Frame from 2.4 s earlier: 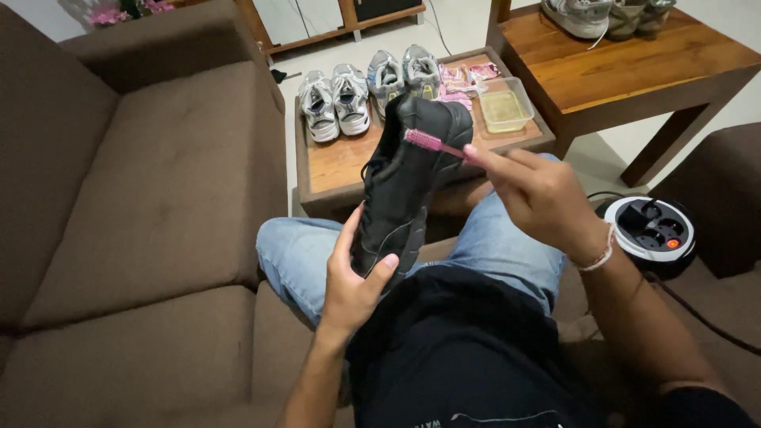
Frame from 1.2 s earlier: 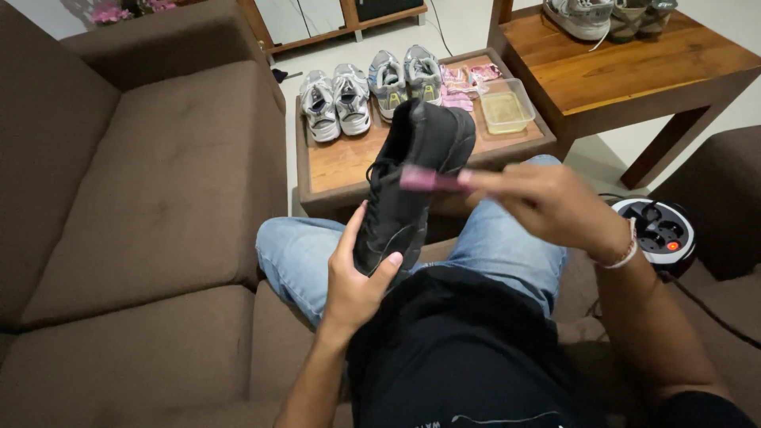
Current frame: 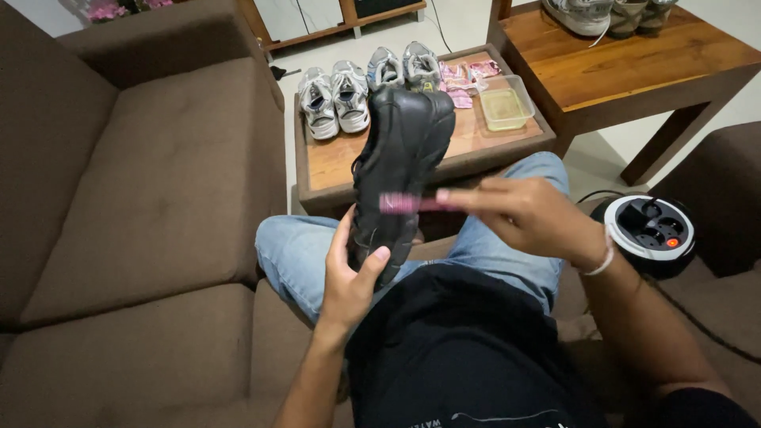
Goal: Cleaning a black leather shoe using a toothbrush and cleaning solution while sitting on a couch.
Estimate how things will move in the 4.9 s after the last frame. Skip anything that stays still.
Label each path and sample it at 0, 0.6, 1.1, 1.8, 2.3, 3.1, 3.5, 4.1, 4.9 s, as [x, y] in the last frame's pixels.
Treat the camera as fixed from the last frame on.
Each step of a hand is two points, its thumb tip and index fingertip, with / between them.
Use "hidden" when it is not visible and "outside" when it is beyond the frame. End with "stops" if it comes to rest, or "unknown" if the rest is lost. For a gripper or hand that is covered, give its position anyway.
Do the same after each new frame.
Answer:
black leather shoe: [395, 178] [399, 184] [399, 180] [389, 140] [334, 204] [345, 204] [350, 199] [353, 199] [368, 198]
pink toothbrush: [434, 203] [436, 176] [433, 205] [437, 189] [422, 225] [427, 251] [427, 249] [416, 240] [421, 256]
left hand: [390, 246]/[359, 200] [395, 248]/[363, 201] [395, 248]/[363, 199] [355, 180]/[391, 170] [301, 225]/[356, 187] [309, 218]/[368, 190] [315, 224]/[348, 192] [320, 222]/[356, 192] [336, 217]/[378, 197]
right hand: [471, 203]/[439, 198] [475, 192]/[446, 178] [473, 204]/[435, 201] [478, 193]/[446, 182] [456, 221]/[419, 215] [472, 245]/[434, 241] [474, 242]/[436, 241] [462, 234]/[425, 233] [465, 250]/[425, 248]

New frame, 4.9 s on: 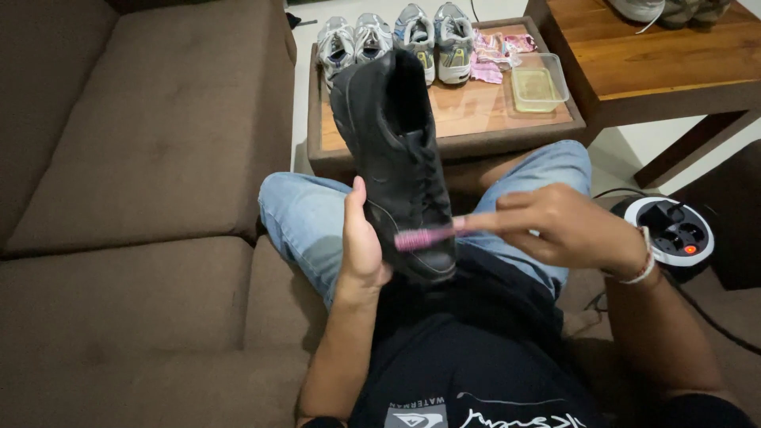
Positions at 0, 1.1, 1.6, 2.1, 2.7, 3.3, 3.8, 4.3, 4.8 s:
black leather shoe: [395, 164] [353, 171] [349, 173] [319, 185] [306, 191] [302, 195] [300, 195] [309, 195] [311, 196]
pink toothbrush: [447, 232] [463, 246] [455, 245] [460, 241] [435, 227] [437, 192] [429, 213] stops
left hand: [359, 180]/[404, 165] [322, 189]/[385, 159] [320, 196]/[387, 160] [295, 211]/[328, 158] [282, 209]/[305, 169] [273, 231]/[295, 175] [288, 235]/[288, 183] [297, 239]/[294, 189] [298, 241]/[305, 191]
right hand: [494, 232]/[454, 224] [512, 236]/[476, 238] [503, 239]/[467, 234] [508, 237]/[468, 230] [479, 220]/[439, 218] [482, 200]/[444, 189] [474, 227]/[440, 208] stops

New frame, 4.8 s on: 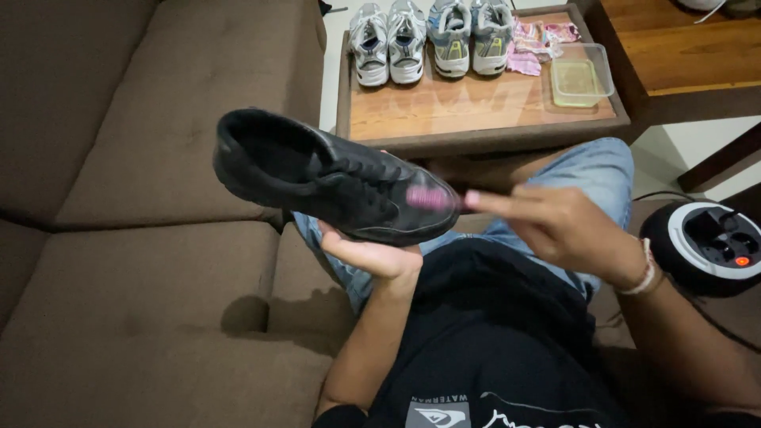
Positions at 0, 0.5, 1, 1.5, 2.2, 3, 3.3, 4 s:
black leather shoe: [339, 181] [351, 173] [362, 163] [366, 175] [365, 173] [372, 178] [381, 179] [414, 168]
pink toothbrush: [459, 203] [464, 195] [464, 191] [475, 175] [491, 146] [481, 167] [464, 192] [459, 203]
left hand: [325, 225]/[333, 175] [334, 214]/[347, 166] [381, 189]/[365, 154] [414, 201]/[381, 161] [410, 198]/[369, 148] [430, 206]/[379, 165] [447, 196]/[408, 161] [462, 217]/[415, 159]
right hand: [502, 220]/[471, 197] [509, 209]/[478, 188] [507, 211]/[483, 183] [517, 194]/[487, 170] [528, 168]/[501, 147] [520, 183]/[492, 162] [507, 202]/[474, 182] [512, 207]/[478, 188]

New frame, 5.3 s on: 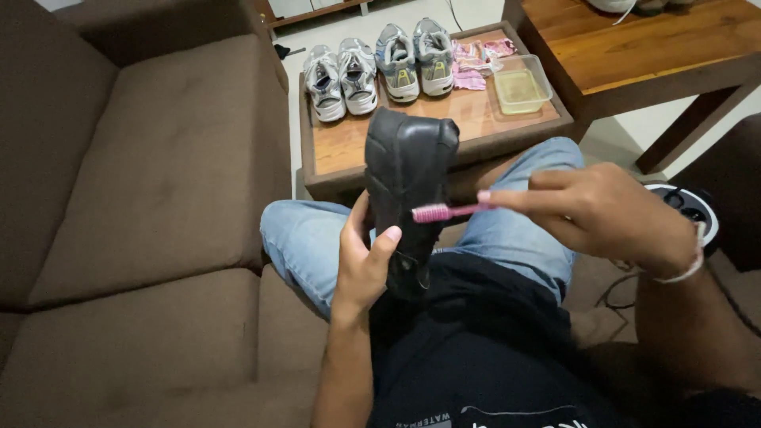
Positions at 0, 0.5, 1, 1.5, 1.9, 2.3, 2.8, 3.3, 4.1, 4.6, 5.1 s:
black leather shoe: [407, 196] [418, 197] [411, 195] [410, 188] [361, 193] [368, 182] [378, 162] [393, 116] [372, 83] [370, 103] [362, 111]
pink toothbrush: [466, 209] [474, 180] [457, 174] [455, 178] [463, 160] [538, 105] [536, 87] [520, 56] [485, 79] [506, 82] [487, 122]
left hand: [396, 226]/[393, 185] [412, 222]/[399, 184] [410, 233]/[379, 179] [426, 235]/[364, 178] [393, 211]/[338, 191] [379, 202]/[340, 173] [395, 178]/[348, 157] [401, 126]/[371, 113] [340, 119]/[332, 96] [335, 155]/[333, 98] [322, 163]/[324, 96]
right hand: [525, 207]/[482, 195] [528, 194]/[494, 179] [506, 191]/[478, 167] [506, 188]/[467, 175] [510, 173]/[479, 162] [543, 115]/[535, 99] [538, 104]/[527, 82] [526, 88]/[525, 65] [510, 123]/[500, 93] [535, 123]/[522, 96] [528, 139]/[506, 126]

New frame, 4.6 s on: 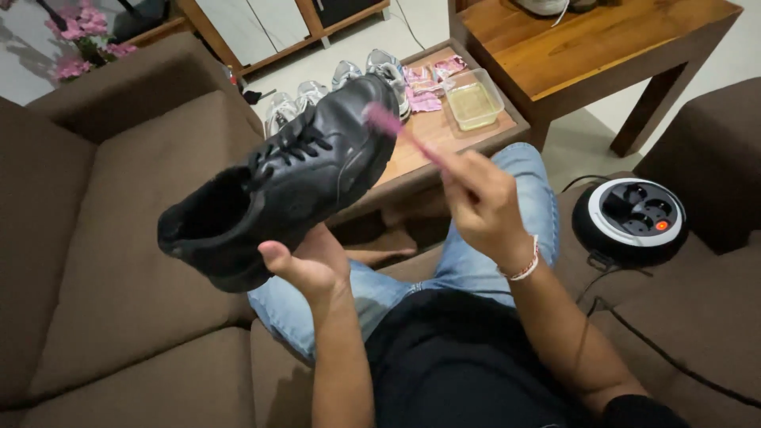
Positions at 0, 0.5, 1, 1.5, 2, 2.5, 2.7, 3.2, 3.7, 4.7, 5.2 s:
black leather shoe: [285, 184] [271, 200] [267, 199] [273, 204] [279, 205] [282, 207] [287, 209] [290, 211] [270, 226] [267, 256] [257, 273]
pink toothbrush: [413, 140] [401, 181] [367, 217] [362, 209] [384, 209] [393, 210] [405, 192] [413, 173] [399, 189] [364, 273] [368, 281]
left hand: [254, 245]/[253, 184] [236, 260]/[235, 192] [238, 258]/[223, 209] [249, 250]/[230, 213] [260, 253]/[242, 210] [260, 258]/[244, 214] [260, 260]/[252, 212] [260, 263]/[253, 214] [233, 280]/[235, 228] [194, 292]/[214, 248] [184, 315]/[194, 264]
right hand: [449, 171]/[428, 151] [442, 190]/[416, 183] [405, 221]/[380, 213] [402, 219]/[375, 210] [424, 217]/[399, 211] [431, 218]/[407, 211] [427, 204]/[409, 198] [443, 194]/[422, 184] [440, 204]/[410, 190] [409, 267]/[375, 266] [414, 267]/[373, 272]

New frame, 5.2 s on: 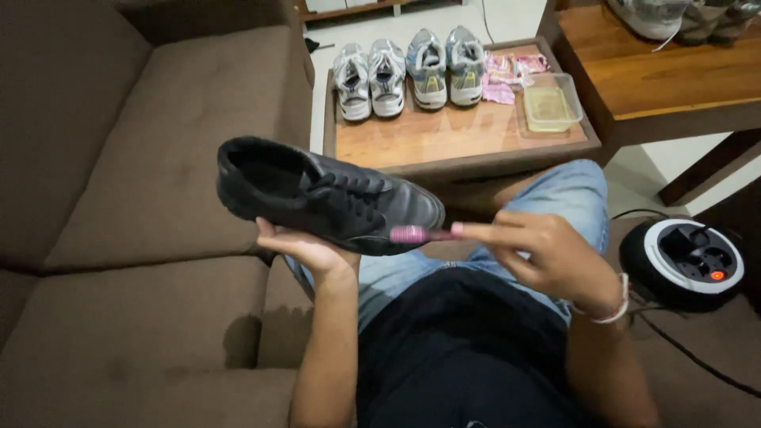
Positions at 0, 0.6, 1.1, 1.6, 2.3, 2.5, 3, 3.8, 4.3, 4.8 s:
black leather shoe: [327, 200] [322, 208] [326, 216] [329, 221] [337, 215] [336, 214] [331, 213] [319, 207] [330, 178] [338, 182]
pink toothbrush: [442, 235] [449, 220] [449, 238] [464, 238] [462, 224] [463, 234] [464, 218] [451, 218] [433, 182] [428, 185]
left hand: [254, 218]/[269, 173] [257, 231]/[271, 177] [258, 236]/[279, 181] [258, 225]/[279, 171] [265, 210]/[287, 161] [267, 210]/[289, 160] [264, 209]/[288, 163] [255, 221]/[275, 174] [277, 220]/[289, 189] [309, 227]/[290, 194]
right hand: [492, 235]/[451, 228] [495, 240]/[462, 215] [496, 250]/[462, 233] [516, 247]/[480, 234] [509, 234]/[478, 219] [514, 246]/[482, 227] [512, 230]/[483, 212] [495, 236]/[467, 211] [465, 215]/[445, 189] [455, 220]/[436, 192]

